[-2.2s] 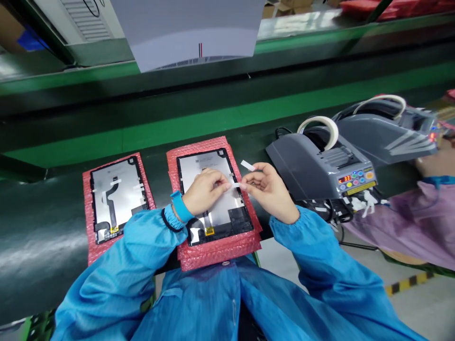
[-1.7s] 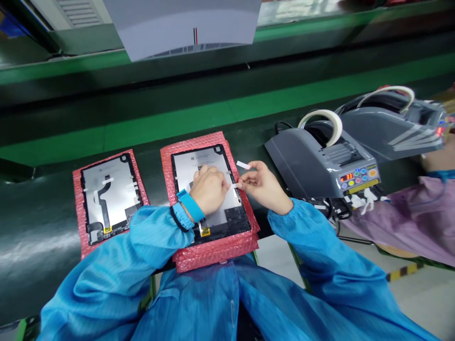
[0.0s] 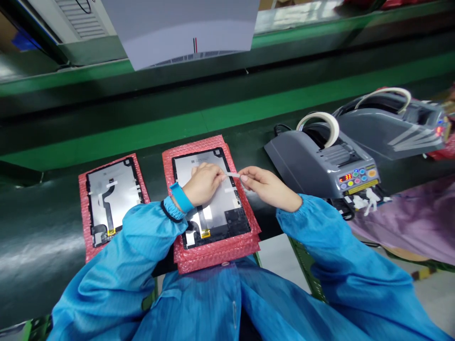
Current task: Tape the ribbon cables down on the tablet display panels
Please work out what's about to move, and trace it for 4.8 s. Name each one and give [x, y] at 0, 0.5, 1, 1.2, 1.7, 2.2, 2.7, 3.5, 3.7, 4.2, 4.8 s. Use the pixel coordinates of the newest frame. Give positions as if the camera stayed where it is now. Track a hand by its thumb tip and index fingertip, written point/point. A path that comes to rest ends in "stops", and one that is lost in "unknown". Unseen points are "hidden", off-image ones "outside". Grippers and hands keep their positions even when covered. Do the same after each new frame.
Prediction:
tablet display panel on red bubble wrap: [210, 196] [210, 196] [210, 196] [210, 196] [210, 196] [210, 196] [210, 196] [216, 194] [213, 196] [118, 204] [107, 209]
white tape strip: [232, 174] [233, 178] [232, 180] [231, 180] [230, 183] [230, 184] [230, 183] hidden hidden hidden hidden
left hand: [223, 176]/[222, 182] [226, 177]/[223, 181] [225, 178]/[222, 183] [224, 178]/[221, 183] [224, 181]/[220, 187] [225, 182]/[219, 184] [223, 184]/[212, 181] [177, 192]/[177, 194] [176, 193]/[180, 193] [83, 213]/[87, 211] [79, 214]/[69, 208]
right hand: [238, 177]/[238, 180] [236, 177]/[238, 183] [232, 179]/[237, 182] [233, 178]/[236, 181] [233, 181]/[236, 184] [229, 182]/[239, 181] [230, 183]/[237, 184] [219, 182]/[227, 178] [222, 178]/[229, 179] [130, 190]/[134, 186] [270, 179]/[270, 175]

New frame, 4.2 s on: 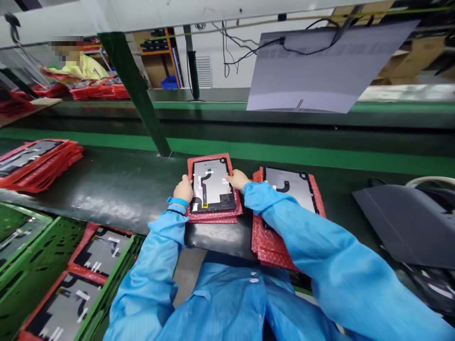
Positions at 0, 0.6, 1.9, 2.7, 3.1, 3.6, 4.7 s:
left hand: [190, 182]/[189, 182] [196, 180]/[189, 174] [282, 203]/[285, 190] [282, 203]/[285, 191] [281, 203]/[285, 190] [287, 193]/[291, 185] [328, 205]/[313, 203]
right hand: [222, 180]/[227, 178] [407, 199]/[397, 200] [292, 184]/[291, 188] [284, 181]/[289, 187] [293, 184]/[307, 191] outside outside

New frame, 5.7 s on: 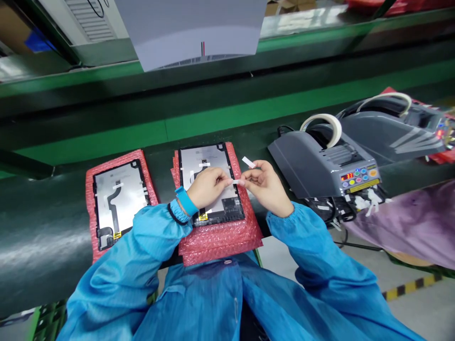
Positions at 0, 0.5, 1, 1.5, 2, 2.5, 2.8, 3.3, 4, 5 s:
tablet display panel on red bubble wrap: [210, 185] [210, 185] [210, 185] [210, 185] [210, 185] [210, 185] [210, 185] [210, 185] [210, 186] [209, 197]
white tape strip: [248, 162] [241, 161] [239, 162] [234, 169] [230, 172] [228, 175] [227, 175] [226, 174] hidden hidden
left hand: [230, 180]/[226, 185] [228, 176]/[223, 183] [227, 178]/[222, 184] [223, 166]/[220, 168] [222, 170]/[221, 176] [222, 171]/[220, 175] [222, 172]/[220, 176] [218, 171]/[214, 169] [177, 187]/[177, 194] [168, 189]/[173, 192]
right hand: [236, 181]/[251, 168] [235, 178]/[244, 165] [233, 180]/[241, 166] [238, 170]/[240, 174] [235, 169]/[236, 172] [231, 172]/[234, 176] [231, 174]/[234, 177] [229, 173]/[237, 171] [233, 165]/[235, 166] [214, 178]/[221, 168]

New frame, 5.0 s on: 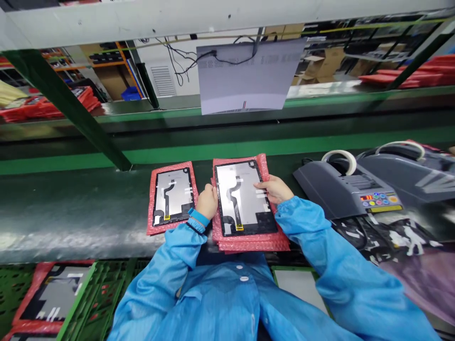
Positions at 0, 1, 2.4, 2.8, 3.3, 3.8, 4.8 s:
tablet display panel on red bubble wrap: [245, 197] [180, 192] [176, 185] stops
white tape strip: hidden hidden [379, 218] [262, 178] [239, 182] [237, 182] hidden
left hand: [212, 188]/[214, 192] [152, 191]/[154, 194] [231, 183]/[233, 184] [231, 198]/[238, 187] [232, 202]/[239, 187] [232, 202]/[239, 187] [238, 193]/[239, 184]
right hand: [250, 184]/[255, 179] [190, 179]/[190, 175] [380, 218]/[379, 227] [266, 179]/[267, 183] [244, 179]/[242, 183] [240, 180]/[242, 183] [391, 219]/[379, 229]

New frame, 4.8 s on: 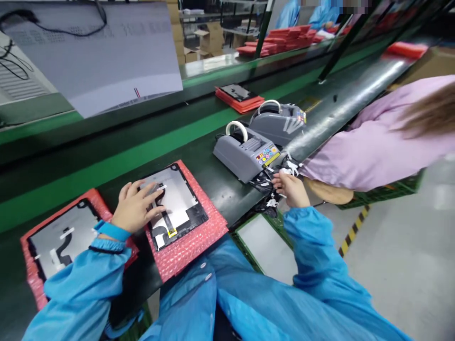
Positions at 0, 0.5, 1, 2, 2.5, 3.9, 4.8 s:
white tape strip: hidden hidden [270, 169] [192, 186] [191, 192] [187, 196] [187, 196]
white tape strip: hidden [277, 168] [283, 161] [196, 169] [193, 177] [188, 187] [187, 191]
left hand: [164, 207]/[164, 193] [179, 196]/[177, 187] [191, 195]/[189, 188] [190, 187]/[187, 194] [187, 193]/[185, 199] [181, 186]/[182, 192] [183, 188]/[182, 194]
right hand: [276, 169]/[274, 178] [283, 166]/[280, 173] [269, 169]/[286, 168] [193, 184]/[202, 171] [193, 191]/[196, 178] [188, 184]/[191, 184] [189, 189]/[192, 190]

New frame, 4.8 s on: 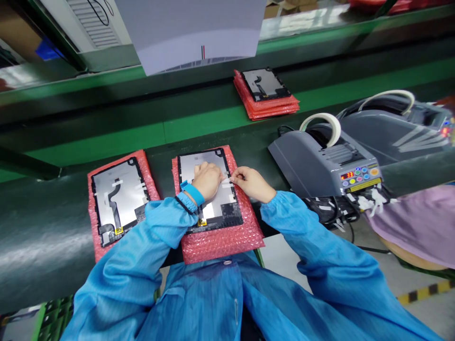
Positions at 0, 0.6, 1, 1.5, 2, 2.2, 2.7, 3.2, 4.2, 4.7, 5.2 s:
tablet display panel on red bubble wrap: [210, 189] [210, 189] [210, 189] [212, 191] [158, 205] [122, 207] [122, 202] [114, 202] stops
stack of display panels in red bubble wrap: [264, 92] [264, 92] [264, 92] [264, 92] [264, 92] [264, 92] [264, 92] [210, 101] [196, 146] [213, 196] [213, 193]
left hand: [223, 176]/[220, 181] [225, 180]/[220, 178] [189, 174]/[185, 174] [176, 186]/[176, 193] [126, 196]/[129, 200] [88, 202]/[95, 204] [94, 201]/[97, 196] [76, 173]/[74, 165] [144, 139]/[182, 156] [191, 198]/[191, 200] [179, 194]/[168, 175]
right hand: [230, 179]/[233, 181] [225, 179]/[239, 178] [231, 177]/[238, 180] [221, 177]/[228, 170] [175, 194]/[176, 174] [144, 182]/[142, 176] [149, 186]/[152, 185] [230, 99]/[237, 100] [230, 142]/[221, 146] [240, 202]/[247, 203] [359, 194]/[348, 201]

